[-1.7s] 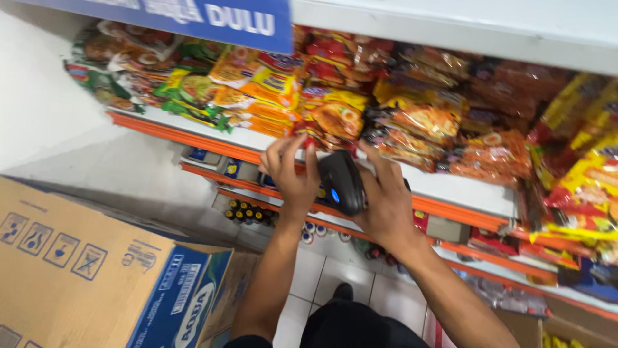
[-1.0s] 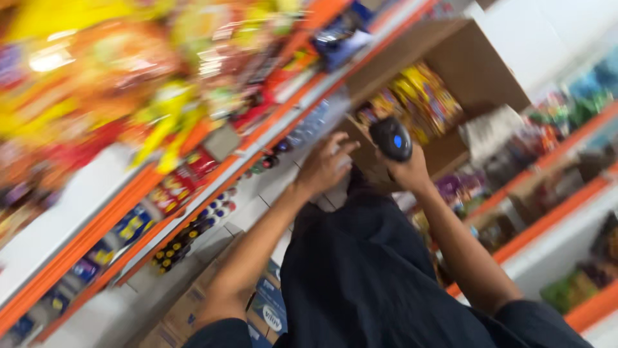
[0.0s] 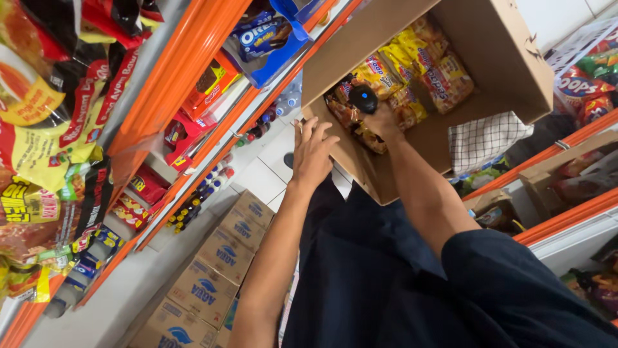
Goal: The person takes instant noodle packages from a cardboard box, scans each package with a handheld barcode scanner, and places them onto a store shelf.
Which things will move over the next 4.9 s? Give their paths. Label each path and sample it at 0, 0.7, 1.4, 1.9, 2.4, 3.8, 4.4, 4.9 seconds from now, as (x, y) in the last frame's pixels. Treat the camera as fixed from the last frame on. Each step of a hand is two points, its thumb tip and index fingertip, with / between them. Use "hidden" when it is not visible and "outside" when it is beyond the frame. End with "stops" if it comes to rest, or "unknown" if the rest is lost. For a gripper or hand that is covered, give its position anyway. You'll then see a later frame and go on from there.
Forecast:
black handheld barcode scanner: (363, 99) (358, 89) (381, 127) (288, 156) (219, 188) (137, 279) (62, 301) outside
black and orange noodle packet: (343, 104) (343, 108) (322, 138) (245, 158) (195, 187) (120, 222) (87, 261) outside
left hand: (325, 152)/(337, 140) (326, 160)/(338, 134) (322, 158)/(315, 135) (235, 187)/(247, 167) (196, 214)/(194, 198) (104, 259)/(106, 241) (73, 303)/(18, 325) outside
right hand: (358, 114)/(365, 105) (354, 111)/(362, 98) (363, 146)/(366, 132) (273, 184)/(275, 167) (218, 216)/(216, 195) (142, 296)/(150, 291) (74, 322)/(57, 287) outside

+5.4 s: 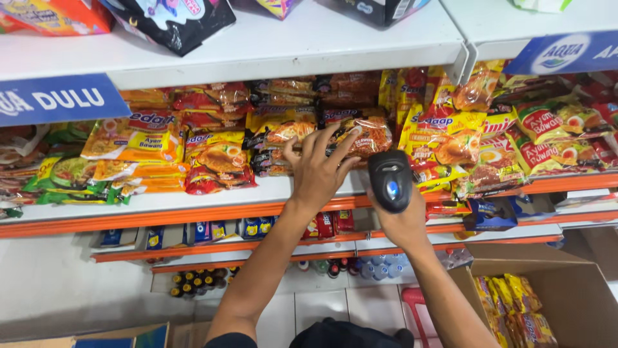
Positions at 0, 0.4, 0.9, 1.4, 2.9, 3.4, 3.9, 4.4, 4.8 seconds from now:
black handheld barcode scanner: (390, 181) (375, 194) (375, 192) (453, 282) (447, 291) (499, 282) (582, 313) (562, 316) (552, 302)
black and orange noodle packet: (359, 135) (359, 133) (357, 130) (328, 121) stops
yellow and black noodle packet: hidden hidden hidden hidden (447, 316) (479, 295) (506, 297) (490, 300) (482, 279)
left hand: (356, 157)/(356, 131) (356, 149)/(354, 125) (352, 153)/(350, 132) (436, 266)/(437, 262) (471, 298)/(485, 290) (497, 307)/(498, 284) (508, 298)/(503, 289) (493, 307)/(480, 281) (476, 287)/(469, 277)
right hand: (372, 191)/(381, 180) (363, 202)/(372, 180) (364, 205)/(372, 190) (445, 292)/(455, 281) (455, 306)/(452, 291) (506, 304)/(502, 299) (558, 322)/(550, 299) (534, 330)/(542, 312) (517, 313)/(530, 293)

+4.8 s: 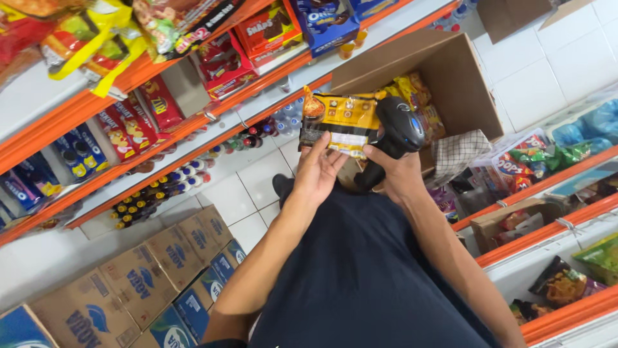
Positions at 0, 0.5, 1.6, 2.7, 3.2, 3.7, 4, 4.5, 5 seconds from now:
black handheld barcode scanner: (400, 126) (385, 104) (337, 138) (87, 112) outside outside outside outside (202, 166)
yellow and black noodle packet: (340, 123) (314, 106) (277, 95) (92, 150) outside outside outside outside outside
left hand: (326, 138)/(323, 127) (304, 129)/(309, 117) (277, 117)/(282, 103) (33, 227)/outside outside outside outside outside (169, 163)/(161, 150)
right hand: (365, 152)/(381, 122) (348, 135)/(362, 110) (326, 161)/(327, 156) (88, 155)/(81, 120) outside outside outside outside (207, 183)/(207, 157)

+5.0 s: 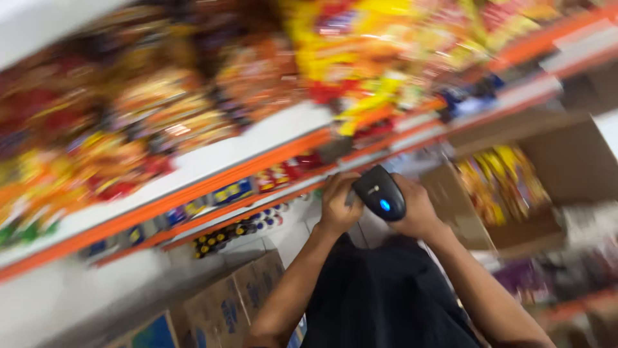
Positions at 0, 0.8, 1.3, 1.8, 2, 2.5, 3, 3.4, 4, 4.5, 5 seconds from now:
black handheld barcode scanner: (380, 193) (485, 167) (468, 162) (494, 163) (523, 168) (516, 177) (513, 167) (515, 159) (510, 181) (502, 176) (512, 137)
yellow and black noodle packet: hidden (455, 199) (455, 199) (466, 183) (481, 180) (448, 162) (435, 154) (443, 145) (450, 132) (447, 130) (452, 150)
left hand: (362, 188)/(359, 177) (458, 202)/(465, 187) (465, 196)/(470, 184) (486, 192)/(490, 157) (481, 190)/(488, 162) (454, 173)/(448, 163) (441, 169)/(436, 157) (449, 160)/(446, 149) (458, 144)/(452, 134) (457, 145)/(450, 134) (454, 165)/(465, 152)
right hand: (383, 208)/(386, 186) (476, 169)/(481, 166) (459, 163)/(457, 163) (489, 177)/(485, 173) (513, 180)/(506, 172) (485, 190)/(496, 178) (474, 184)/(486, 172) (475, 175)/(492, 160) (491, 190)/(489, 191) (486, 188)/(484, 188) (479, 162)/(490, 136)

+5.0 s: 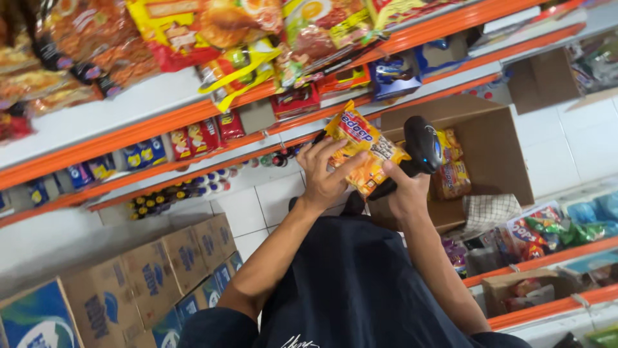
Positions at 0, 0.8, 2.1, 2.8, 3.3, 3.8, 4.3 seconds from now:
black handheld barcode scanner: (422, 145) (298, 145) outside (17, 118) (323, 192) (460, 195) (411, 168)
yellow and black noodle packet: (363, 149) (239, 175) outside outside outside hidden hidden
left hand: (358, 166)/(363, 155) (186, 194)/(200, 182) outside outside (286, 186)/(287, 183) (390, 205)/(404, 178) (392, 186)/(400, 171)
right hand: (384, 166)/(405, 140) (274, 169)/(282, 141) outside (42, 140)/outside (309, 202)/(317, 196) (442, 195)/(441, 194) (403, 167)/(420, 153)

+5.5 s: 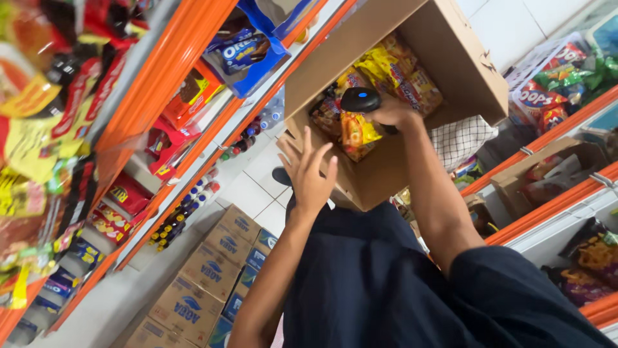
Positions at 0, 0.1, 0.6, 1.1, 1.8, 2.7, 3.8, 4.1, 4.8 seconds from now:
black handheld barcode scanner: (361, 100) (364, 97) (398, 123) (333, 165) (216, 231) (189, 237) (164, 268) (146, 277) (121, 303)
yellow and red noodle packet: (358, 130) (353, 129) (333, 155) (266, 179) (171, 228) (132, 238) (130, 298) (112, 311) (109, 318)
left hand: (331, 158)/(327, 142) (345, 164)/(335, 141) (320, 166)/(321, 152) (260, 206)/(252, 179) (188, 246)/(172, 223) (147, 257)/(141, 238) (142, 305)/(115, 327) (129, 320)/(88, 346) (103, 326)/(108, 321)
right hand: (368, 120)/(367, 107) (370, 122)/(363, 106) (375, 148)/(377, 133) (305, 196)/(315, 170) (207, 258)/(203, 231) (190, 256)/(191, 246) (173, 296)/(164, 259) (148, 303)/(136, 263) (124, 315)/(124, 297)

